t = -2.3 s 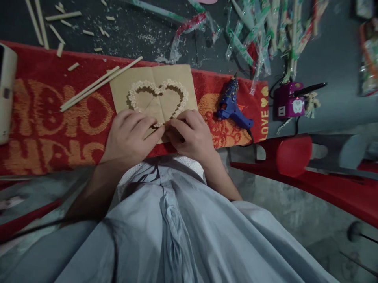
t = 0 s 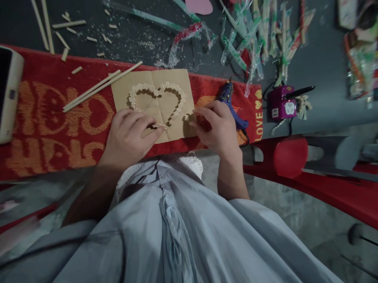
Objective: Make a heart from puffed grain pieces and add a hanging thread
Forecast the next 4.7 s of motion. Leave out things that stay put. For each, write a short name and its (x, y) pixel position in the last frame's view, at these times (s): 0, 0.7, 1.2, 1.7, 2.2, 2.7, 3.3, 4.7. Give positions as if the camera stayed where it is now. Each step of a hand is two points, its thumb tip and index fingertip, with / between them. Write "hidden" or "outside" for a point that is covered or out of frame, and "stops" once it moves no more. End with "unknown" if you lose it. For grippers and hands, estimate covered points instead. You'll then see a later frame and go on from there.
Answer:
small cream puffed grain piece: (187, 118) (183, 123) (183, 126) (177, 128) (176, 134) (181, 128) (170, 130) hidden
right hand: (193, 120)/(191, 115) (194, 127)/(179, 125) (185, 125)/(183, 127) (180, 129)/(176, 128) (177, 135)/(173, 132) (184, 130)/(178, 127) (173, 129)/(168, 126) (170, 123)/(170, 126)

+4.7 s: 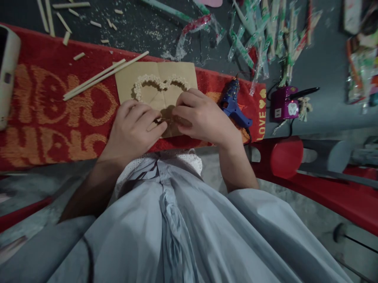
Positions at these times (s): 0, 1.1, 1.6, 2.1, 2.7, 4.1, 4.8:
right hand: (173, 117)/(174, 121) (176, 116)/(172, 119) (179, 114)/(171, 115) (177, 113)/(171, 118) (179, 112)/(174, 120) (182, 119)/(172, 124) (185, 122)/(177, 127)

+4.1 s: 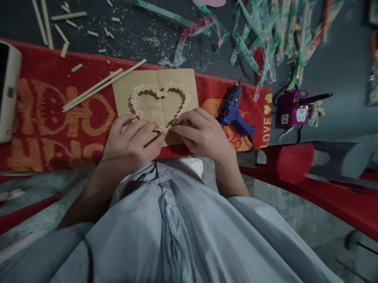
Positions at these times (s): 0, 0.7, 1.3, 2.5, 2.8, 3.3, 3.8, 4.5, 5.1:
small cream puffed grain piece: (167, 130) (165, 131) (165, 131) (165, 131) (164, 130) (163, 128) (163, 128) (171, 130) (180, 131)
left hand: (160, 139)/(165, 138) (160, 141)/(159, 139) (155, 140)/(156, 142) (152, 141)/(157, 143) (153, 140)/(157, 141) (155, 141)/(156, 141) (155, 140)/(157, 141) (160, 133)/(162, 130) (156, 131)/(160, 130)
right hand: (180, 129)/(170, 132) (183, 132)/(175, 136) (188, 140)/(182, 142) (190, 135)/(185, 138) (169, 131)/(164, 127) (168, 128)/(163, 129) (167, 127)/(162, 129) (180, 133)/(174, 132) (196, 130)/(193, 122)

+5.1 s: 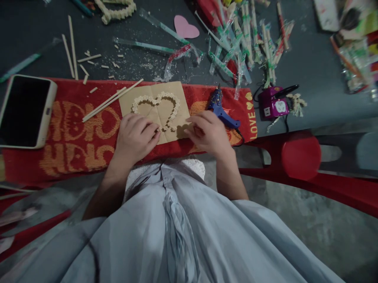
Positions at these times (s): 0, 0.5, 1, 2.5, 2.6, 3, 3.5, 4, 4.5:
blue hot glue gun: (219, 111) (217, 110) (265, 96) (188, 141) (188, 141) (189, 141) (191, 143) (240, 112) (217, 117)
right hand: (188, 128)/(185, 122) (218, 120)/(221, 109) (257, 109)/(247, 112) (183, 150)/(187, 160) (183, 150)/(187, 161) (183, 150)/(188, 162) (186, 152)/(186, 157) (234, 127)/(227, 125) (185, 132)/(184, 130)

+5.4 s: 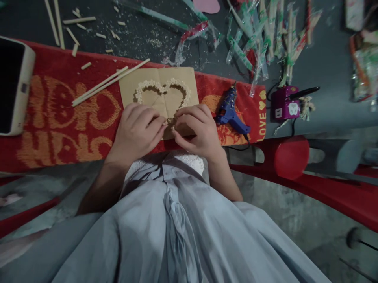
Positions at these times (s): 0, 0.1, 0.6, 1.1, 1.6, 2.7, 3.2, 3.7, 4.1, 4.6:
right hand: (172, 130)/(172, 127) (172, 135)/(173, 133) (173, 126)/(172, 126) (170, 122)/(170, 125) stops

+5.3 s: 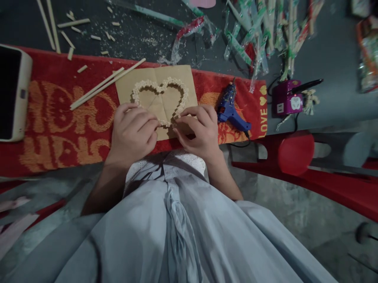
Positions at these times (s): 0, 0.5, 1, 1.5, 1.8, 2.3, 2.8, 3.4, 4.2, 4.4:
left hand: (152, 126)/(160, 130) (154, 124)/(162, 125) (161, 124)/(164, 125) (159, 127)/(164, 130) (160, 128)/(165, 129) (160, 128)/(164, 128) (158, 127)/(164, 123) (159, 126)/(162, 128) stops
right hand: (175, 127)/(173, 123) (167, 126)/(168, 123) (168, 125)/(168, 123) (173, 127)/(175, 125) (176, 125)/(173, 124) (178, 125)/(173, 123) (167, 124)/(168, 123) (168, 122)/(168, 123) (167, 123)/(168, 123) (166, 125)/(167, 122)

